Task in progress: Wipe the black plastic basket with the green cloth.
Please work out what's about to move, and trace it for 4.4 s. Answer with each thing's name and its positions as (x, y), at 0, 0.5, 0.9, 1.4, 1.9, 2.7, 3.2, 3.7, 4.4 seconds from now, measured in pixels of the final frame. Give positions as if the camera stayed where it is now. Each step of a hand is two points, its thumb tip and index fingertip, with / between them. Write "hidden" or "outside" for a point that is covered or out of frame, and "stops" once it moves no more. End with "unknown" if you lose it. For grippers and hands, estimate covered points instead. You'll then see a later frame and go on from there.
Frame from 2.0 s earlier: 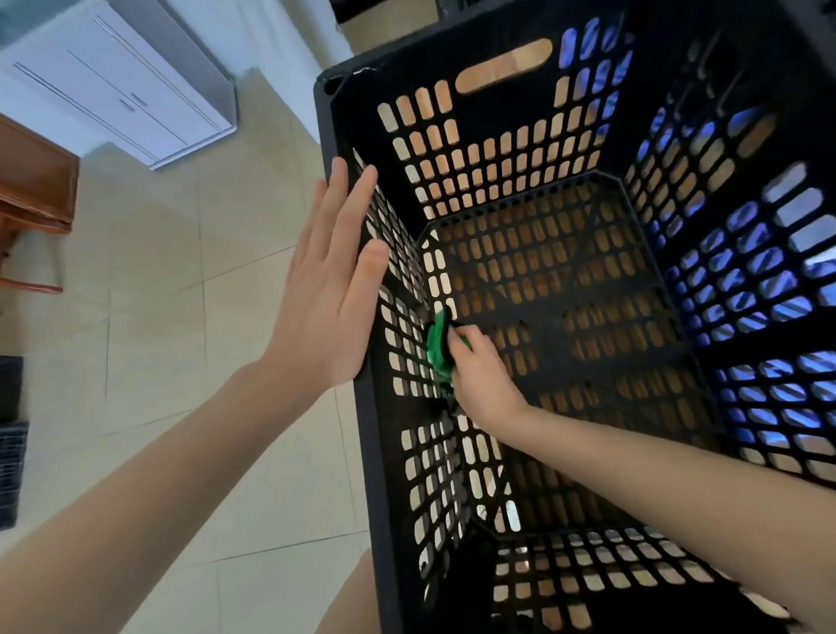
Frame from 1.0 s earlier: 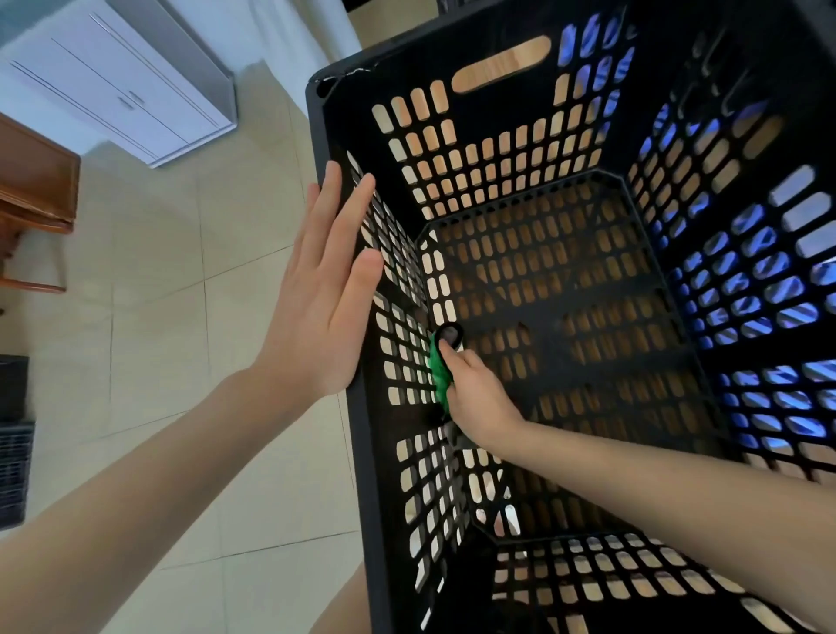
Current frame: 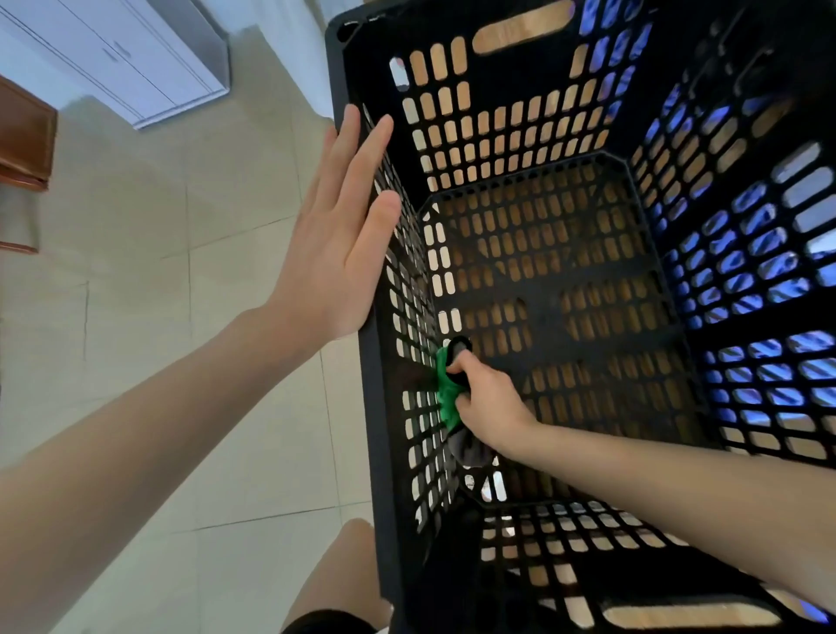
green and grey cloth: (456, 396) (436, 423) (446, 412) (452, 439) (441, 501) (458, 487) (447, 529) (457, 483) (417, 375)
right hand: (464, 392)/(447, 372) (457, 432)/(424, 417) (465, 406)/(440, 389) (462, 431)/(437, 417) (465, 509)/(444, 526) (487, 517)/(456, 522) (468, 549)/(448, 555) (501, 499)/(471, 502) (444, 357)/(405, 340)

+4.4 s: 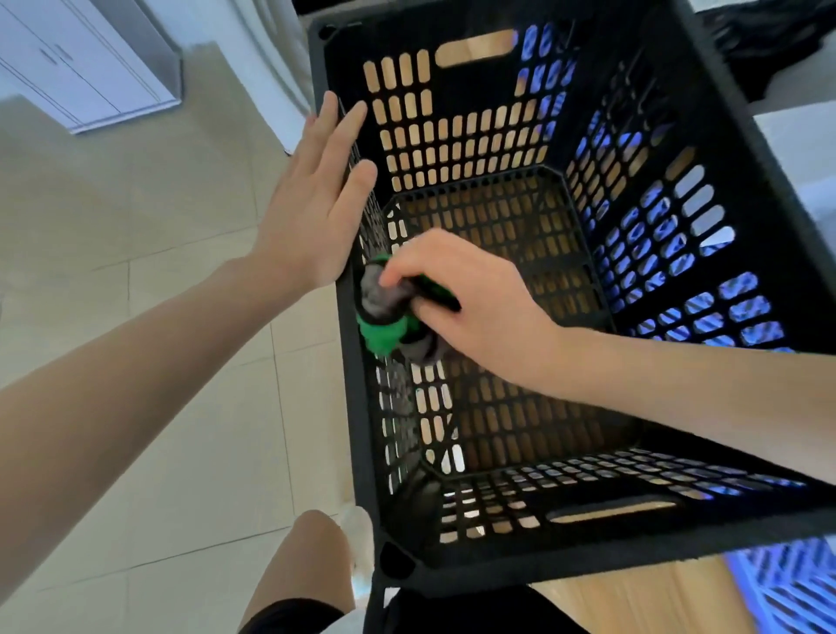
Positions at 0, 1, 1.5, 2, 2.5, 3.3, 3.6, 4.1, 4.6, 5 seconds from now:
green and grey cloth: (396, 314) (451, 333) (475, 169) (469, 113) (528, 81) (535, 137) (553, 95) (508, 73) (520, 99) (544, 82)
left hand: (365, 158)/(357, 103) (379, 175)/(371, 109) (478, 173)/(504, 101) (485, 38)/(493, 9) (567, 2)/outside (597, 12)/outside outside/(607, 11) (525, 58)/(589, 21) (571, 9)/outside (519, 107)/outside
right hand: (419, 299)/(386, 282) (459, 336)/(434, 277) (487, 191)/(544, 81) (501, 142)/(509, 126) (558, 68)/(587, 75) (577, 198)/(652, 222) (557, 157)/(648, 139) (485, 103)/(602, 62) (548, 81)/(600, 71) (518, 102)/(695, 49)

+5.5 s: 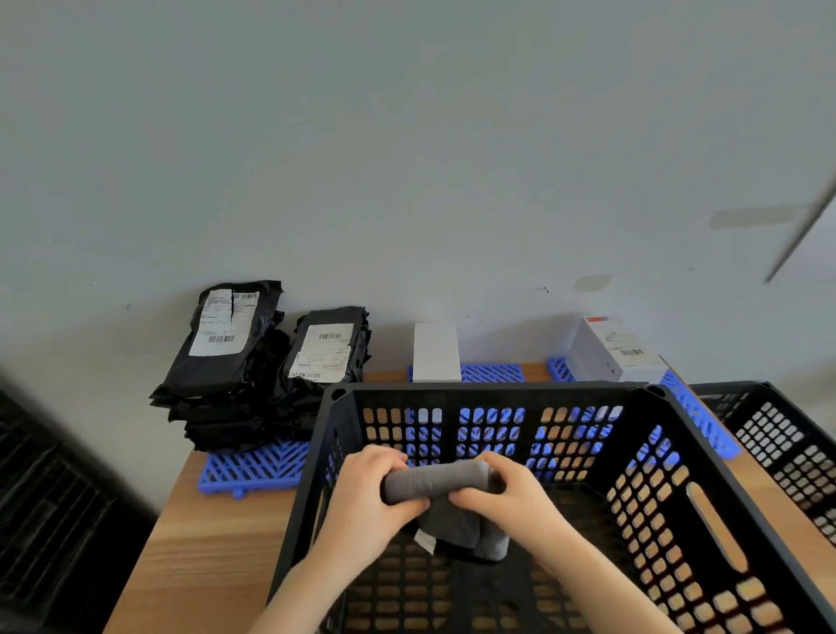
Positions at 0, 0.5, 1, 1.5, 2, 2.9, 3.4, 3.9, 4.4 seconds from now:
green and grey cloth: (448, 501) (429, 498) (428, 493) (428, 503) (443, 492) (412, 559) (365, 522) (365, 579) (392, 625)
left hand: (429, 501)/(416, 476) (410, 486)/(405, 453) (380, 454)/(412, 450) (390, 470)/(393, 440) (368, 480)/(380, 420) (348, 452)/(343, 407) (341, 450)/(341, 409) (348, 455)/(341, 412) (346, 457)/(340, 411)
right hand: (449, 496)/(456, 478) (447, 501)/(437, 470) (461, 508)/(433, 449) (459, 505)/(431, 489) (456, 524)/(451, 471) (423, 610)/(403, 554) (375, 545)/(371, 513) (388, 610)/(365, 581) outside

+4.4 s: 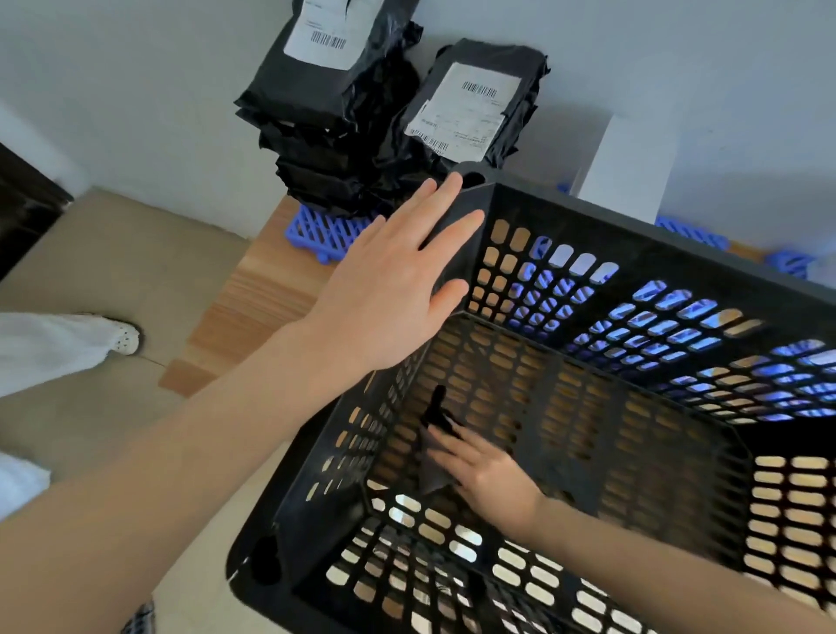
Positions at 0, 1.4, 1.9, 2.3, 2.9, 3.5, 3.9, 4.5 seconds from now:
green and grey cloth: (440, 451) (498, 380) (519, 390) (493, 488) (532, 411) (558, 385) (499, 553) (448, 410)
right hand: (451, 486)/(433, 458) (507, 426)/(497, 388) (535, 405)/(521, 381) (516, 534)/(490, 501) (541, 452)/(532, 413) (572, 418)/(563, 379) (523, 587)/(489, 566) (458, 456)/(445, 422)

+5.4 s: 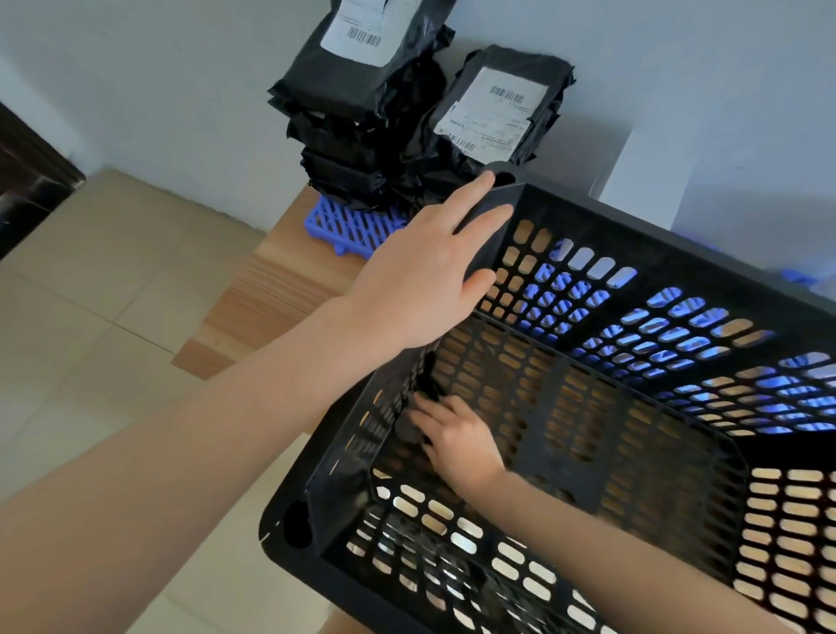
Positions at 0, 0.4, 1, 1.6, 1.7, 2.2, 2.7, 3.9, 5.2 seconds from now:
green and grey cloth: (417, 414) (394, 477) (525, 465) (531, 424) (512, 486) (557, 384) (503, 498) (539, 563) (622, 416)
left hand: (492, 264)/(510, 193) (492, 264)/(510, 191) (479, 281)/(512, 200) (630, 313)/(698, 225) (626, 314)/(701, 225) (627, 308)/(702, 222) (620, 300)/(694, 223) (624, 302)/(734, 255) (622, 310)/(736, 260)
right hand: (424, 456)/(412, 421) (407, 490)/(387, 482) (542, 487)/(516, 470) (534, 458)/(526, 434) (523, 514)/(505, 504) (565, 410)/(559, 385) (518, 518)/(498, 501) (551, 587)/(533, 578) (623, 450)/(617, 420)

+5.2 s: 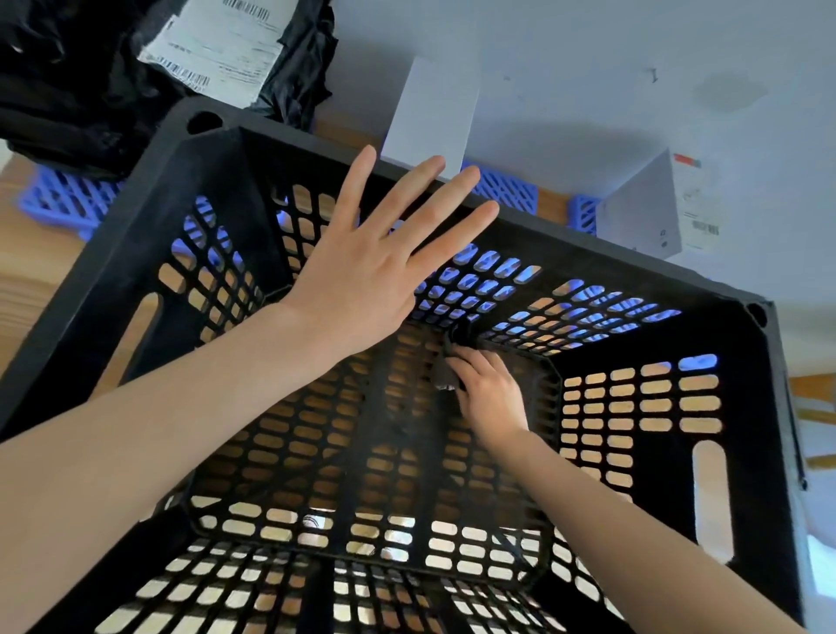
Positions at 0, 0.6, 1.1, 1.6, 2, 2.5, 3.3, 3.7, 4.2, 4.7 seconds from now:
green and grey cloth: (452, 362) (457, 386) (449, 502) (481, 363) (467, 514) (468, 356) (434, 397) (516, 392) (532, 410) (524, 439)
left hand: (403, 266)/(484, 196) (405, 268)/(482, 193) (422, 294)/(498, 243) (414, 400)/(458, 357) (373, 434)/(403, 365) stops
right hand: (457, 395)/(447, 368) (468, 412)/(457, 386) (460, 552)/(456, 528) (484, 399)/(485, 374) (470, 581)/(461, 552) (466, 385)/(476, 365) (430, 422)/(435, 405) (496, 424)/(509, 402) (543, 445)/(545, 413) (532, 476)/(523, 435)

